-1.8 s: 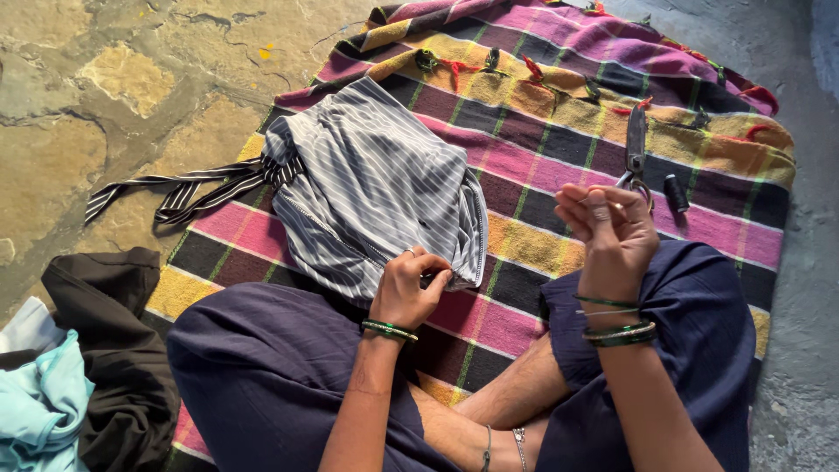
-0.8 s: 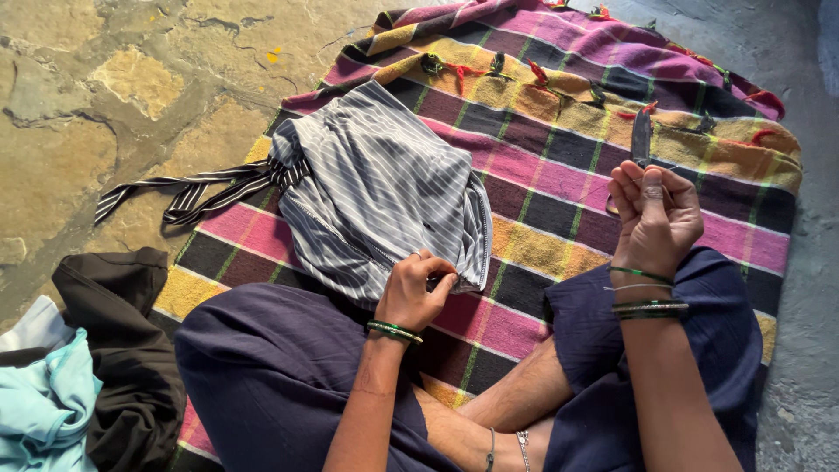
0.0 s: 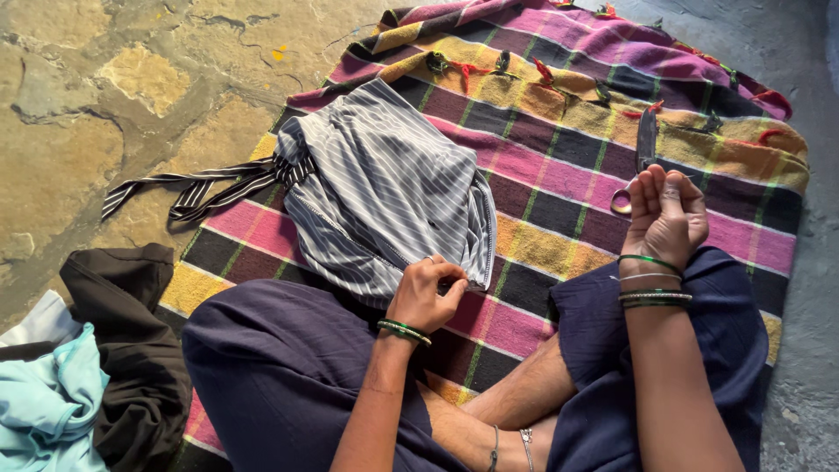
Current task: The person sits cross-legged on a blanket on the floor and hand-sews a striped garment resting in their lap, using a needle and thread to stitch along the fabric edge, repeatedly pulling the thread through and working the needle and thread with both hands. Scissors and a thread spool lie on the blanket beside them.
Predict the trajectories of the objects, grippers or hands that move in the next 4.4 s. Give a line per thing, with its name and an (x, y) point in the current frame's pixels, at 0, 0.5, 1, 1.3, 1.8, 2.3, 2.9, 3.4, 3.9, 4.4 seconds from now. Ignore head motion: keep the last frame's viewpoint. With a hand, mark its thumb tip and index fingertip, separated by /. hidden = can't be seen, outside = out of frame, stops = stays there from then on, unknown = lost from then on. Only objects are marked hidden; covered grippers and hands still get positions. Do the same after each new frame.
sewing needle with thread: (673, 174) (532, 229) (469, 266) (469, 266) stops
left hand: (464, 283)/(463, 276) (453, 272)/(452, 266) (453, 269)/(456, 263) (456, 279)/(454, 269) (455, 269)/(453, 265) stops
right hand: (674, 173)/(674, 173) (538, 231)/(531, 236) (480, 269)/(471, 264) (481, 267)/(474, 262) (478, 277)/(475, 267) (472, 282)/(469, 274) (473, 281)/(469, 273) (471, 280)/(467, 274) (472, 279)/(475, 273) (471, 278)/(478, 271)

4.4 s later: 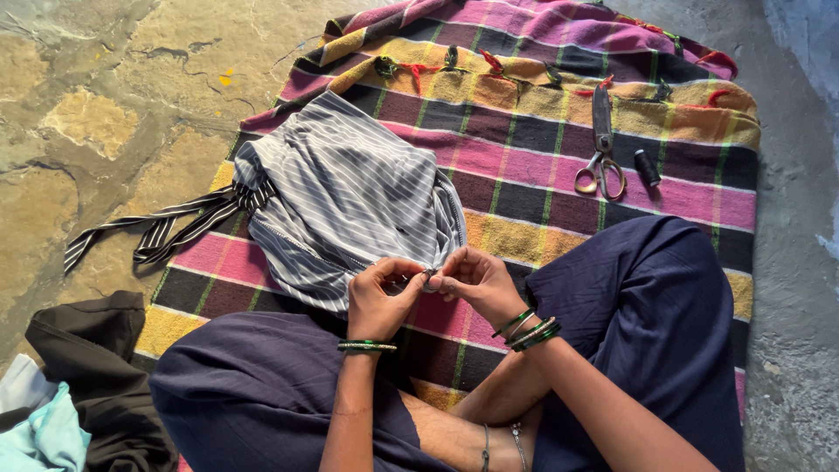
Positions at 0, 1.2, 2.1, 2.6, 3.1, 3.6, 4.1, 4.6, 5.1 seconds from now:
sewing needle with thread: (437, 277) (446, 250) (437, 306) (429, 301) (428, 295) (435, 282) (424, 289) stops
right hand: (438, 281)/(445, 273) (451, 254)/(446, 256) (451, 312)/(442, 301) (436, 307)/(434, 301) (437, 306)/(433, 295) (449, 289)/(443, 281) (434, 295)/(428, 291) stops

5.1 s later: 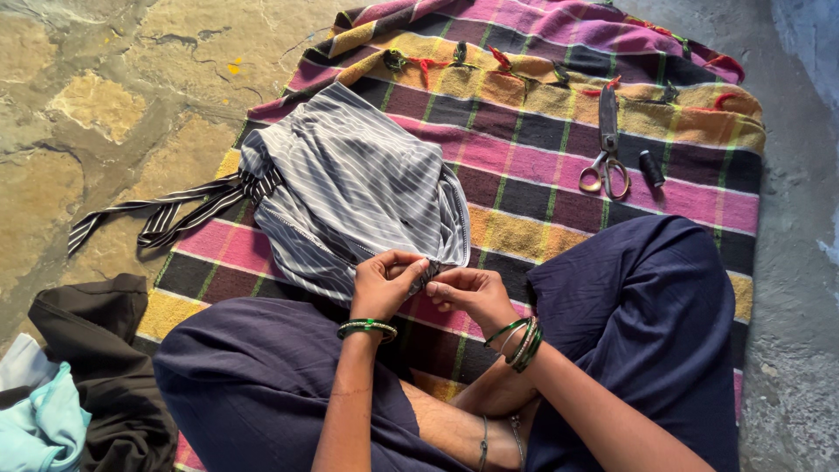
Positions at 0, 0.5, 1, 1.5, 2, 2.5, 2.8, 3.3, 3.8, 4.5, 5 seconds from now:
sewing needle with thread: (427, 282) (428, 281) (431, 275) (444, 264) (482, 251) (481, 195) (478, 187) (502, 152) (518, 108) (564, 126) (583, 137)
right hand: (437, 287)/(432, 283) (438, 286)/(433, 282) (441, 281)/(437, 274) (454, 268)/(451, 258) (495, 249)/(489, 250) (491, 198)/(485, 203) (484, 192)/(483, 191) (513, 157)/(508, 157) (523, 115)/(518, 113) (571, 124)/(566, 127) (584, 135)/(580, 139)

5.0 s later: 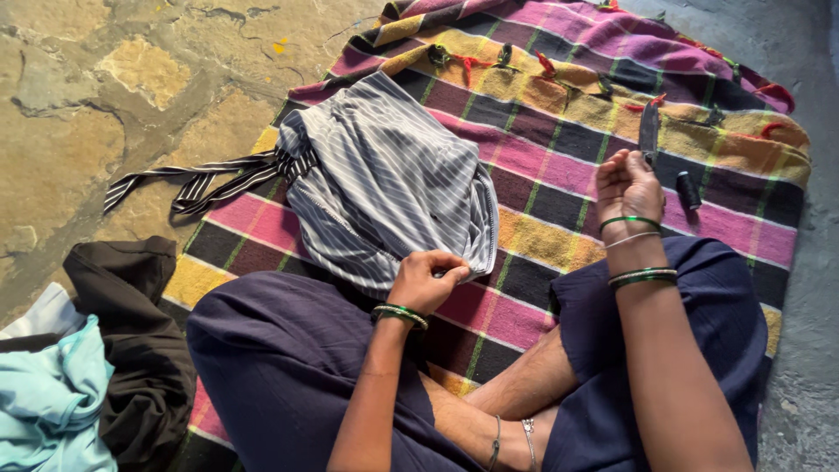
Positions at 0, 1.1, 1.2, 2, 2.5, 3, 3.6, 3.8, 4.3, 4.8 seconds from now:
grey striped garment: (389, 187) (389, 189) (391, 189) (406, 186) stops
sewing needle with thread: (633, 153) (484, 257) (488, 254) (470, 270) (471, 270) (469, 270) (468, 268) (470, 264) (468, 266) (489, 241)
right hand: (634, 151)/(629, 155) (491, 262)/(490, 257) (493, 260)/(493, 253) (479, 276)/(473, 269) (479, 276)/(473, 270) (476, 275)/(470, 270) (474, 274)/(470, 270) (477, 272)/(471, 268) (476, 273)/(470, 264) (494, 252)/(491, 247)

